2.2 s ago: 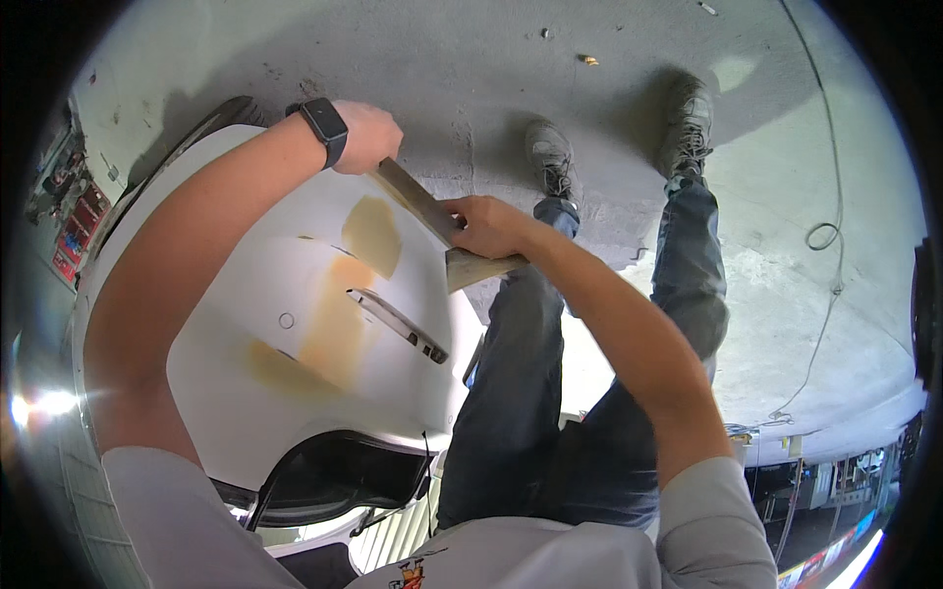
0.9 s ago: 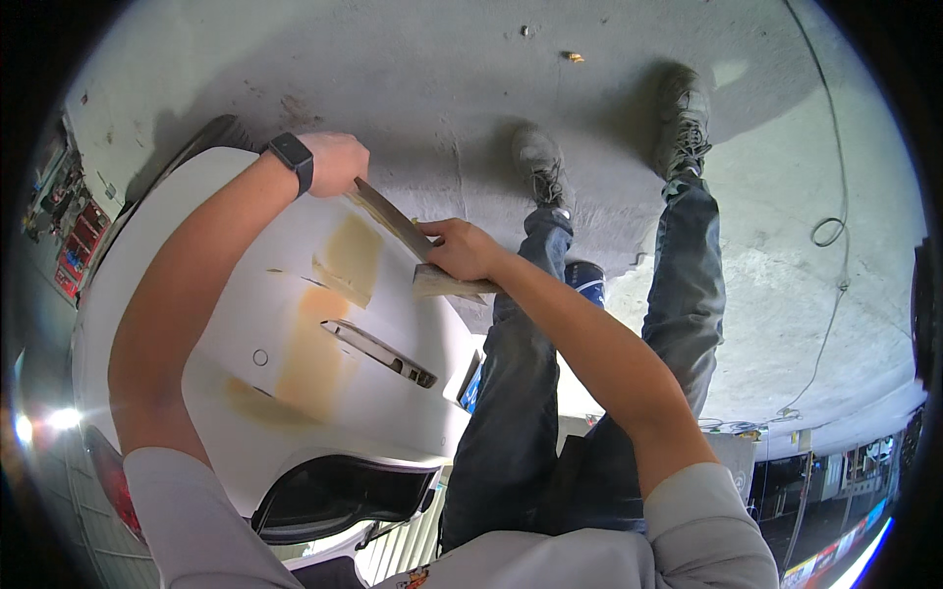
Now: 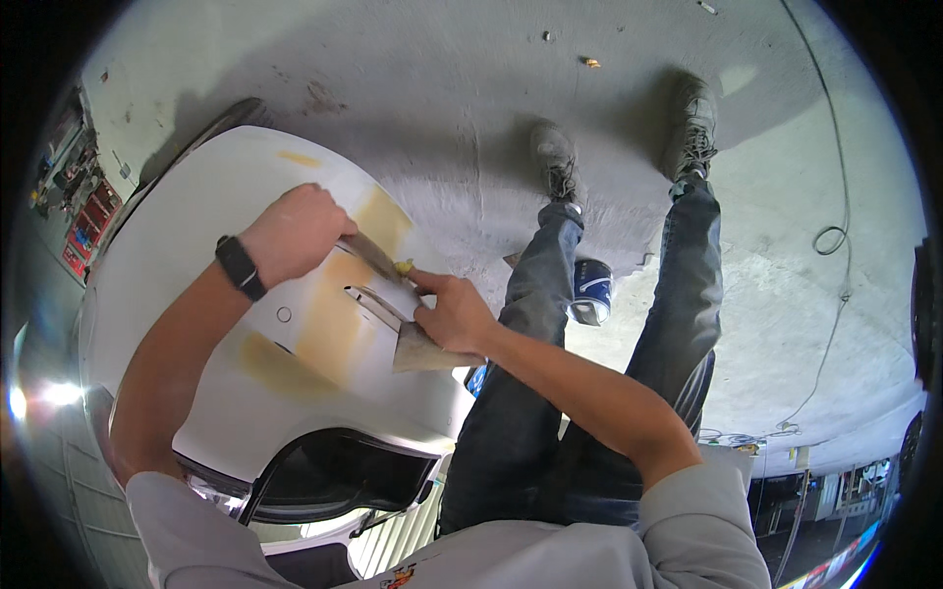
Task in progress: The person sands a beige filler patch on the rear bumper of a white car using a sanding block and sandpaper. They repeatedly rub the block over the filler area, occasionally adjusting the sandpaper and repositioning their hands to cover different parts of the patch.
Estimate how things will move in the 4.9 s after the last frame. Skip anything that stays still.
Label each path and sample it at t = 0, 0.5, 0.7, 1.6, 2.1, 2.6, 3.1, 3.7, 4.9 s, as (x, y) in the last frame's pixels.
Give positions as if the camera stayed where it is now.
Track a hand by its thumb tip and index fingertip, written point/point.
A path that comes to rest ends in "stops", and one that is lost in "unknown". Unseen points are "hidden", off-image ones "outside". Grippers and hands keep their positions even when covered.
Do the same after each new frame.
long flexible metal spreader blade: (390, 271) (438, 213) (427, 216) (409, 238) (392, 289) (428, 216) (424, 225) (396, 285) (423, 221)
small putty scraper: (429, 350) (466, 264) (458, 258) (438, 305) (446, 376) (460, 257) (454, 269) (437, 364) (452, 264)
left hand: (320, 233)/(341, 236) (378, 167)/(382, 168) (374, 172)/(376, 170) (352, 197)/(363, 199) (320, 238)/(335, 246) (374, 173)/(375, 173) (375, 179)/(373, 179) (336, 238)/(347, 238) (370, 177)/(369, 175)
right hand: (423, 310)/(409, 272) (453, 239)/(438, 213) (443, 236)/(428, 217) (427, 274)/(415, 243) (433, 325)/(414, 290) (446, 235)/(433, 217) (440, 250)/(427, 228) (423, 325)/(413, 287) (438, 242)/(425, 224)

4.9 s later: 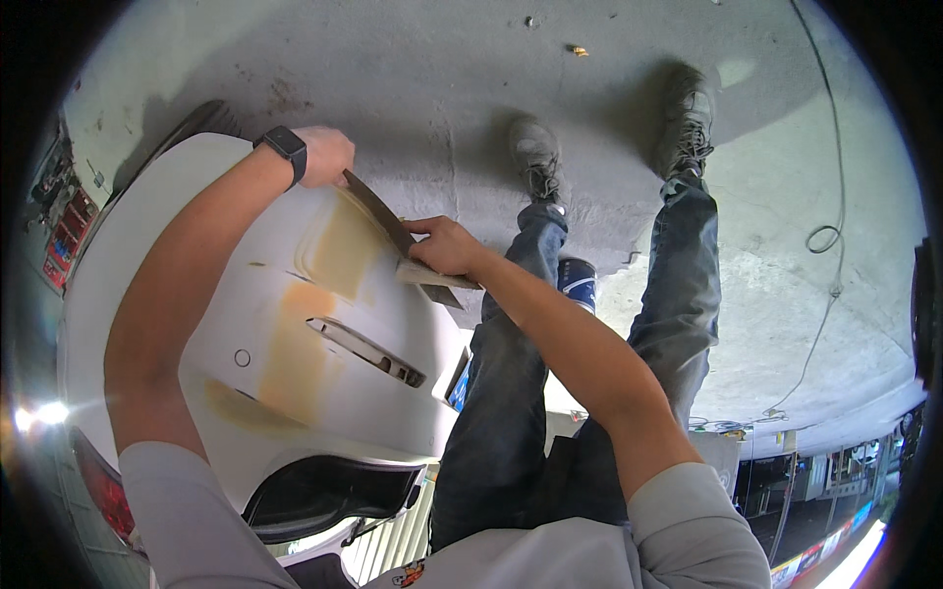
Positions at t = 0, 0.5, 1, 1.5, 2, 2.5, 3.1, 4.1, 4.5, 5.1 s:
long flexible metal spreader blade: (395, 230) (364, 280) (379, 258) (398, 225) (397, 233) (366, 292) (412, 237) (399, 245) (364, 296) (402, 226)
small putty scraper: (429, 275) (407, 362) (423, 347) (435, 268) (432, 280) (416, 368) (449, 308) (432, 297) (421, 389) (437, 274)
left hand: (335, 183)/(334, 181) (286, 232)/(302, 233) (292, 213)/(313, 212) (339, 180)/(334, 175) (336, 182)/(333, 181) (293, 241)/(305, 242) (341, 183)/(348, 187) (339, 195)/(343, 195) (297, 261)/(318, 253) (339, 176)/(339, 175)
right hand: (413, 253)/(398, 232) (393, 320)/(381, 280) (413, 301)/(397, 261) (416, 245)/(402, 225) (411, 256)/(399, 231) (400, 326)/(383, 284) (435, 265)/(419, 233) (416, 269)/(403, 242) (405, 350)/(396, 312) (420, 246)/(408, 227)

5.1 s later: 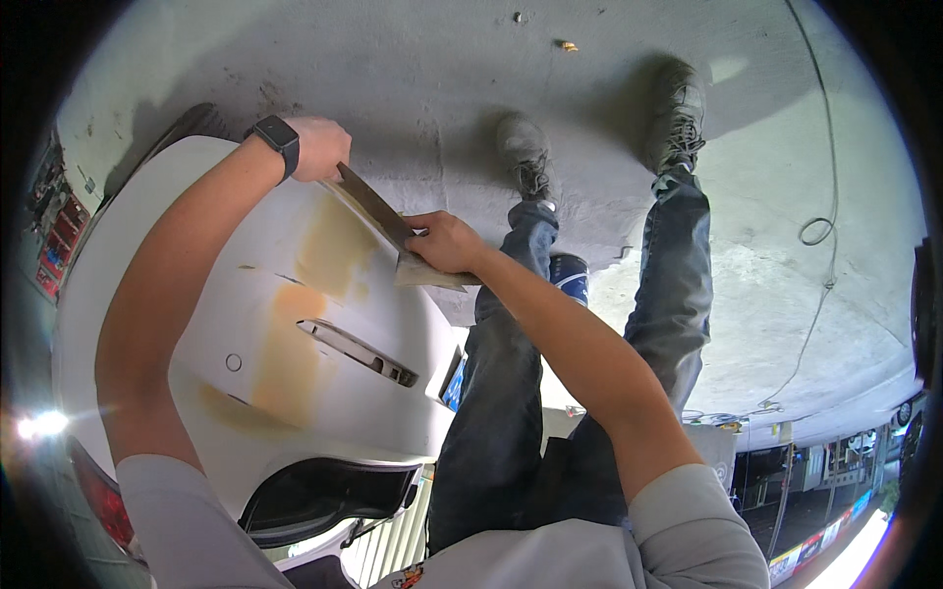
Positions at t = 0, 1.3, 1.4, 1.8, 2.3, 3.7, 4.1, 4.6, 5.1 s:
long flexible metal spreader blade: (392, 225) (365, 286) (361, 299) (363, 313) outside (443, 193) (423, 180) (431, 177) (454, 160)
small putty scraper: (427, 272) (416, 360) (416, 376) (436, 395) (644, 136) (340, 185) (407, 241) (453, 110) (344, 226)
left hand: (328, 176)/(327, 176) (293, 234)/(308, 237) (283, 247)/(298, 250) (265, 265)/(283, 266) (396, 24)/(377, 2) (466, 234)/(455, 210) (461, 255)/(464, 225) (457, 218)/(451, 185) (466, 187)/(453, 156)
right hand: (410, 245)/(397, 226) (399, 318)/(382, 281) (397, 332)/(379, 293) (410, 341)/(389, 312) (658, 68)/(655, 81) (343, 172)/(335, 170) (403, 227)/(414, 233) (445, 98)/(447, 91) (371, 199)/(339, 220)

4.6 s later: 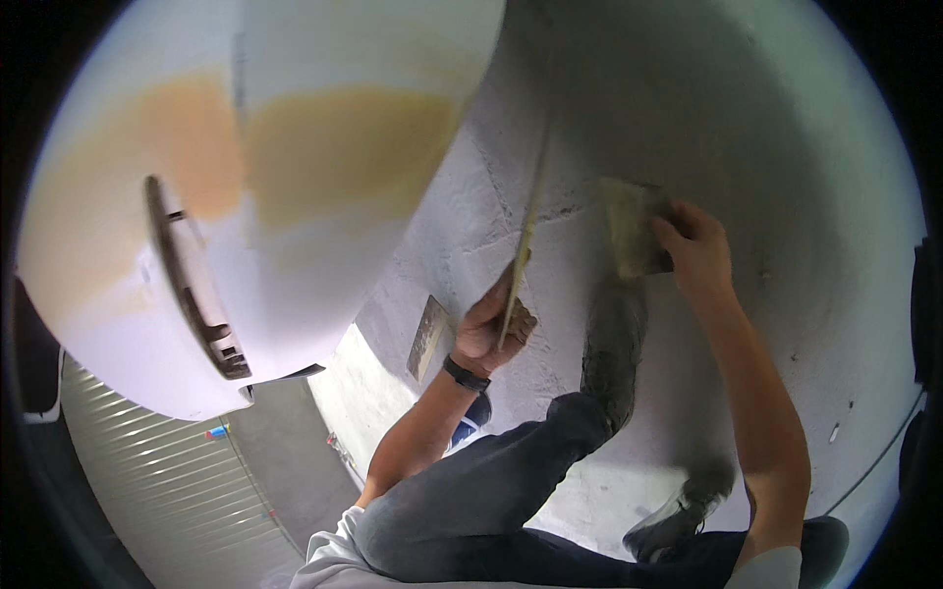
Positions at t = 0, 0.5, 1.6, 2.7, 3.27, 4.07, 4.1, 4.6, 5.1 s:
long flexible metal spreader blade: (528, 228) (569, 253) (892, 163) hidden hidden hidden hidden hidden hidden
small putty scraper: (637, 228) (454, 153) hidden (883, 472) hidden hidden hidden hidden hidden
left hand: (491, 290)/(525, 256) (541, 286)/(570, 246) (685, 327)/(739, 177) unknown
right hand: (653, 215)/(655, 210) (540, 194)/(474, 137) unknown

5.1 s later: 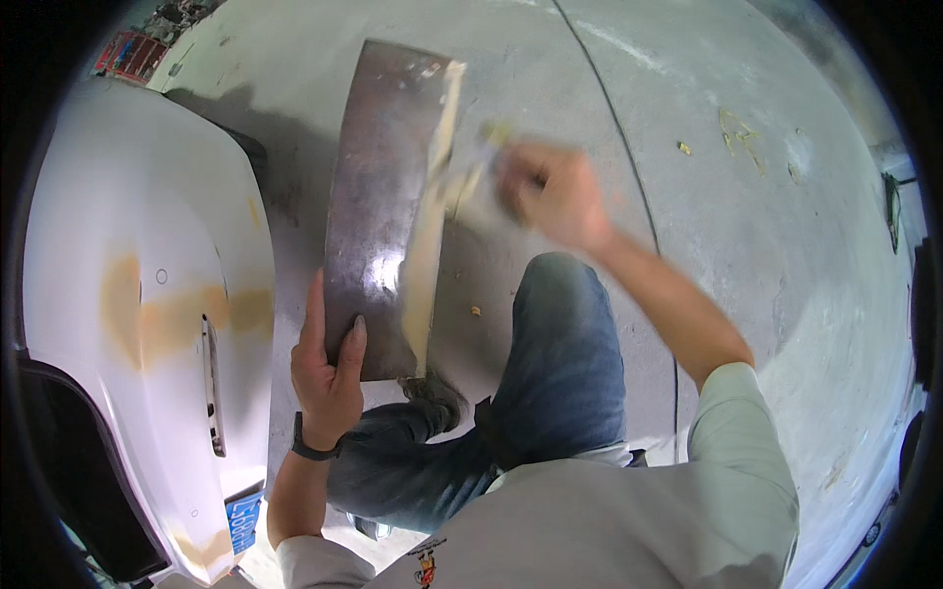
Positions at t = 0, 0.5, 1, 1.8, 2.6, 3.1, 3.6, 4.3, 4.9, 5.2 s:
long flexible metal spreader blade: (389, 206) (366, 210) (457, 305) (405, 257) (340, 4) (376, 9) (243, 14) (294, 455) (308, 500) (308, 491)
small putty scraper: (480, 188) (446, 354) (415, 263) (551, 80) (522, 6) outside outside (356, 288) (333, 346) (347, 344)
short rectangular steel putty plate: hidden hidden hidden hidden hidden hidden hidden (301, 539) (315, 535) (320, 534)
left hand: (353, 326)/(319, 273) (336, 326)/(325, 273) (442, 373)/(475, 337) (397, 381)/(381, 333) (264, 217)/(269, 176) (288, 216)/(296, 174) (184, 218)/(203, 155) (319, 473)/(326, 462) (310, 511)/(310, 509) (300, 496)/(290, 494)
right hand: (497, 205)/(488, 196) (471, 289)/(443, 253) (457, 227)/(443, 181) (555, 62)/(529, 41) outside unknown

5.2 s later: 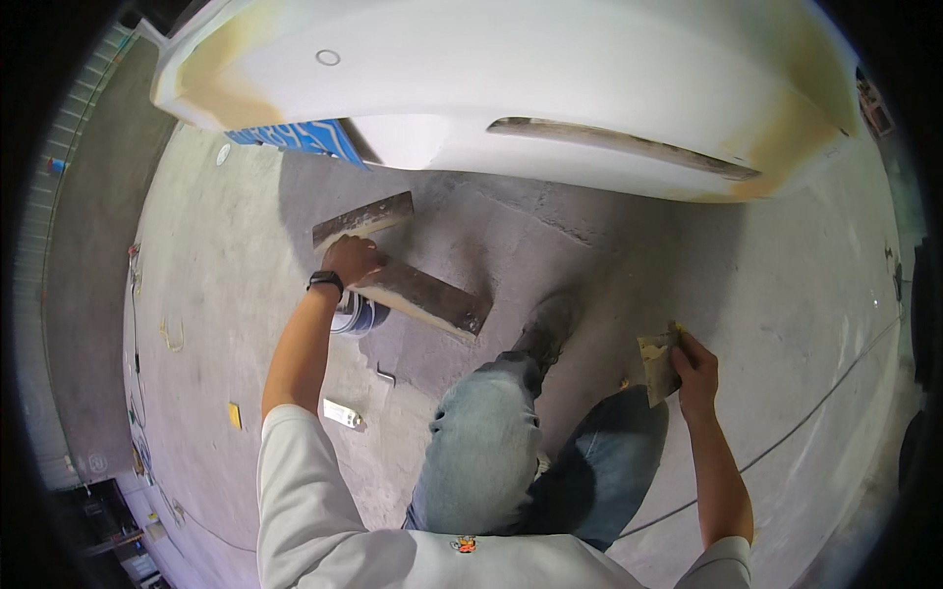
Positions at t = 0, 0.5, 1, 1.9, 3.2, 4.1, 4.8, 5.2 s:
small putty scraper: (659, 365) (640, 376) (666, 355) (574, 419) (545, 451) (687, 487) (543, 460) (539, 454)
short rectangular steel putty plate: (323, 290) (320, 289) (304, 319) (642, 344) (591, 373) (493, 431) (467, 327) (550, 287)
left hand: (380, 267)/(371, 250) (311, 301)/(303, 291) (301, 358)/(310, 340) (556, 357)/(600, 328) (568, 339)/(601, 337) (479, 387)/(548, 386) (449, 302)/(511, 267) (531, 282)/(558, 281)
right hand: (673, 347)/(672, 329) (661, 361)/(660, 346) (695, 350)/(679, 338) (555, 480)/(554, 458) (568, 457)/(605, 440) (696, 498)/(730, 460) (543, 507)/(557, 480) (563, 481)/(573, 455)

